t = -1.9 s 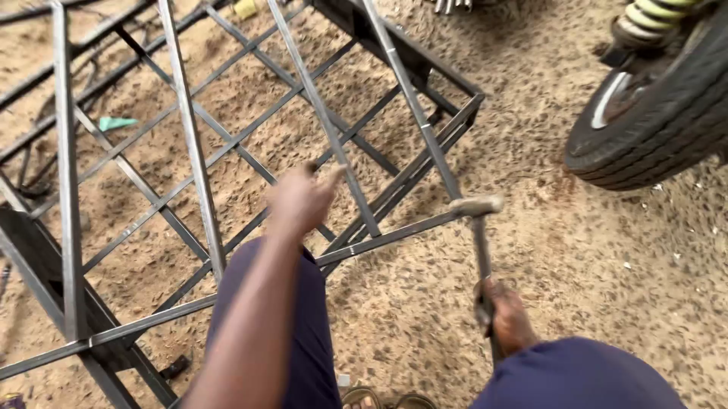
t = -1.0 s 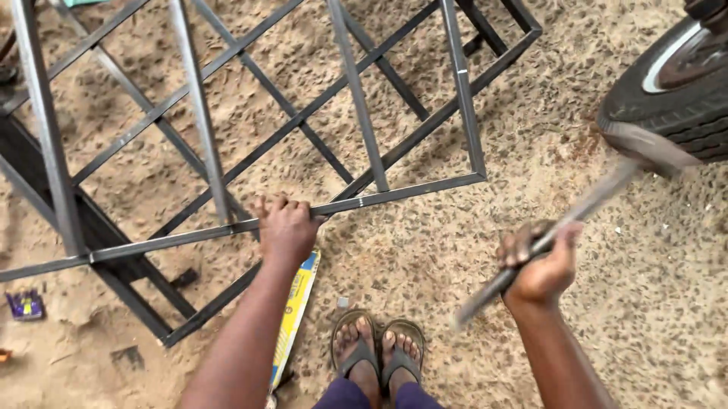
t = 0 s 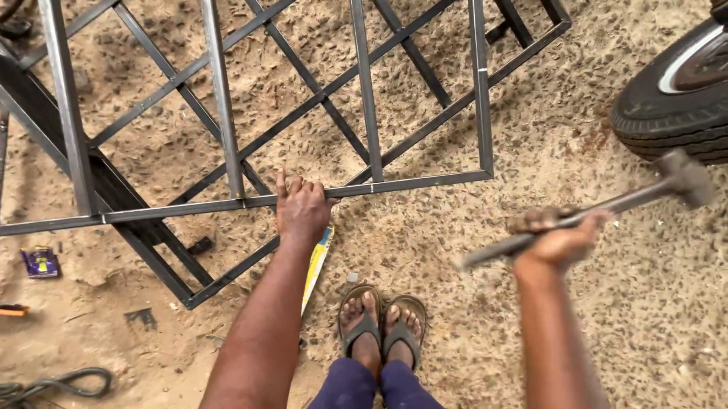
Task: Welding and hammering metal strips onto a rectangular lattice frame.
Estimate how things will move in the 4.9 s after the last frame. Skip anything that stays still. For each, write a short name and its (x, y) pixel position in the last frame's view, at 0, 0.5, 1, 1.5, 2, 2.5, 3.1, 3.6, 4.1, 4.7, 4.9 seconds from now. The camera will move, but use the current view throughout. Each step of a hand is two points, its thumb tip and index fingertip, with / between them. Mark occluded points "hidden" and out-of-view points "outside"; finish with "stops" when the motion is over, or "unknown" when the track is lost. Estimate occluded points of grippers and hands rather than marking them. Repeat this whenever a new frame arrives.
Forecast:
metal-handled hammer: (591, 212) (404, 243) (402, 246) (420, 245) (408, 250) (432, 279) (428, 236) (442, 259) (447, 224) (445, 216) (409, 201)
rectangular steel frame with parallel crossbars: (227, 97) (237, 89) (237, 90) (240, 86) (241, 88) (219, 113) (216, 114) (222, 117) (226, 106) stops
left hand: (336, 198)/(316, 191) (341, 196)/(322, 186) (342, 196)/(322, 185) (341, 194)/(321, 186) (333, 190)/(324, 181) (328, 191)/(317, 176) (333, 189)/(314, 177) (335, 188)/(316, 176) (338, 176)/(315, 168) stops
right hand: (595, 215)/(560, 214) (427, 231)/(409, 238) (406, 236)/(390, 256) (420, 235)/(402, 251) (407, 239)/(394, 254) (437, 280)/(422, 302) (428, 255)/(413, 265) (440, 283)/(434, 294) (444, 253)/(430, 259) (443, 234)/(431, 240) (412, 220)/(414, 238)

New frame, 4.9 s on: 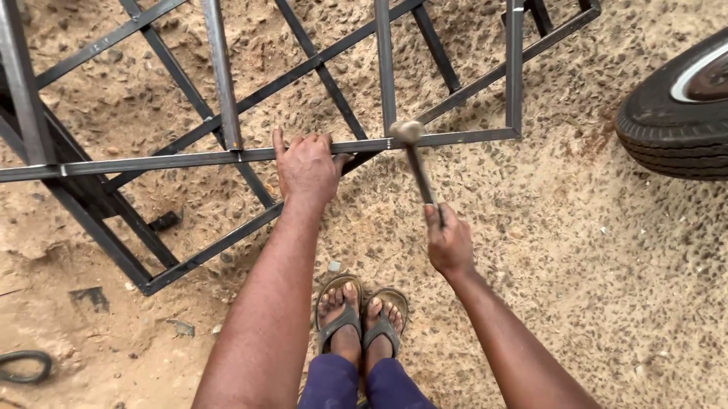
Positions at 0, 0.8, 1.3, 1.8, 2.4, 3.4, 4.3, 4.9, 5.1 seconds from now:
metal-handled hammer: (423, 187) (451, 195) (435, 204) (423, 211) (504, 265) (498, 264) (497, 278) (432, 228) (437, 232)
rectangular steel frame with parallel crossbars: (225, 70) (220, 56) (217, 53) (215, 67) (203, 84) (210, 78) (214, 70) stops
left hand: (347, 158)/(325, 148) (342, 157)/(316, 165) (337, 161)/(306, 178) (335, 163)/(312, 162) (359, 158)/(348, 149) (350, 142)/(326, 120) (338, 196)/(320, 136) (320, 198)/(314, 132) (327, 189)/(315, 115)
right hand: (426, 208)/(426, 227) (454, 184)/(437, 200) (447, 190)/(424, 210) (437, 202)/(413, 222) (511, 267)/(491, 288) (504, 269)/(485, 291) (492, 292)/(497, 304) (420, 242)/(420, 243) (427, 247)/(427, 244)

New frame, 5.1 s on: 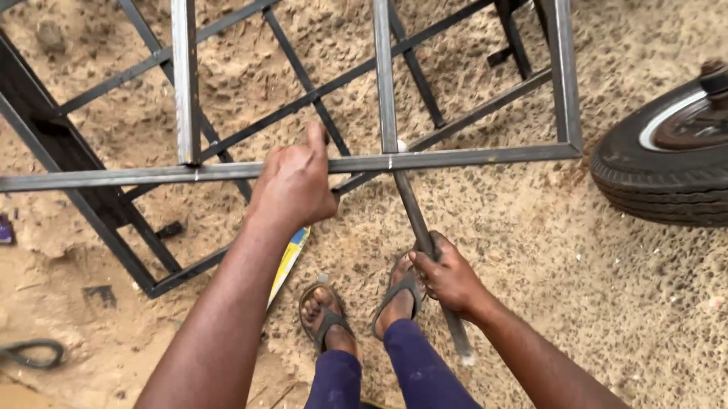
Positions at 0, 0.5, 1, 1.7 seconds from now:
metal-handled hammer: (423, 239) (460, 307) (462, 304) (462, 297)
rectangular steel frame with parallel crossbars: (199, 82) (201, 76) (206, 88) (204, 107)
left hand: (314, 198)/(302, 122) (340, 194)/(307, 139) (341, 185)/(315, 152) (371, 171)/(353, 148)
right hand: (413, 254)/(413, 250) (454, 326)/(456, 320) (454, 320)/(456, 321) (454, 312)/(457, 314)

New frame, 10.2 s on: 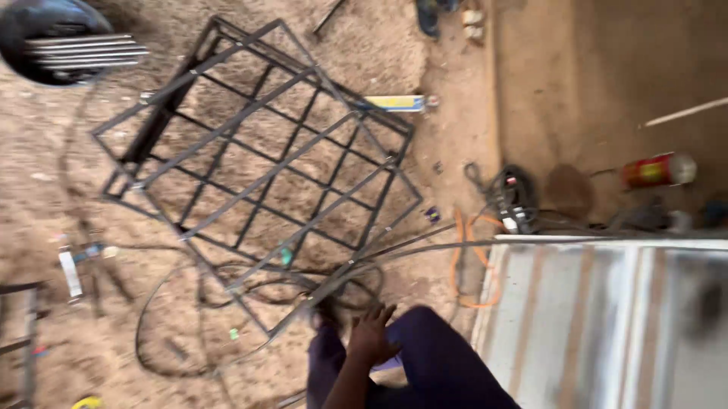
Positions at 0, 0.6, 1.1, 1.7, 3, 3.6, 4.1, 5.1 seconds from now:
rectangular steel frame with parallel crossbars: (262, 176) (262, 176) (292, 103) (326, 94) stops
left hand: (398, 348)/(392, 305) (312, 273)/(301, 273) (387, 126)/(383, 137) (370, 78)/(366, 86) (368, 78)/(363, 83) (366, 80)/(361, 83) (364, 84)/(360, 85) (365, 76)/(360, 81)

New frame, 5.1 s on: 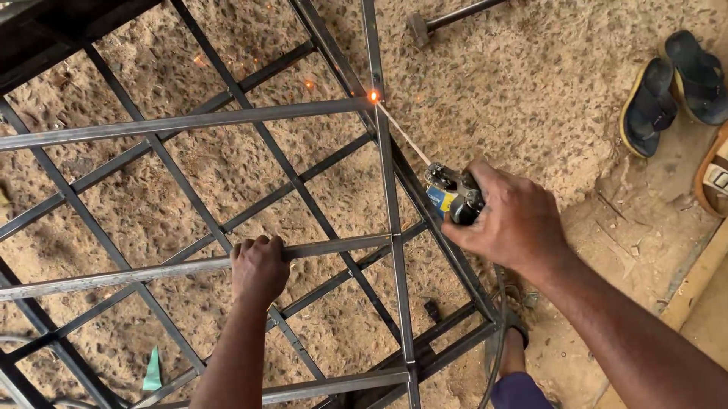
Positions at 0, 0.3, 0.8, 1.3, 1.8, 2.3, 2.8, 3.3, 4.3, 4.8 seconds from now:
rectangular steel frame with parallel crossbars: (182, 265) (182, 264) (177, 265) (179, 262) (182, 257) (177, 259) (180, 258) (179, 254) (201, 246) (227, 253)
welding electrode holder with rod and cable: (455, 194) (455, 194) (453, 199) (458, 198) (454, 196) (450, 197) (449, 195) (450, 194) (600, 258) (592, 216)
left hand: (287, 255)/(279, 254) (276, 259)/(276, 252) (284, 257)/(277, 252) (287, 253)/(278, 252) (281, 257)/(279, 250) (281, 254)/(277, 250) (276, 256)/(275, 250) (284, 252)/(278, 249) (303, 251)/(275, 247) (313, 250)/(284, 252)
right hand: (445, 223)/(471, 166) (445, 225)/(473, 161) (443, 229)/(471, 170) (445, 225)/(479, 166) (446, 225)/(475, 170) (441, 225)/(471, 165) (440, 224)/(466, 172) (440, 224)/(467, 166) (592, 275)/(620, 249) (579, 239)/(608, 214)

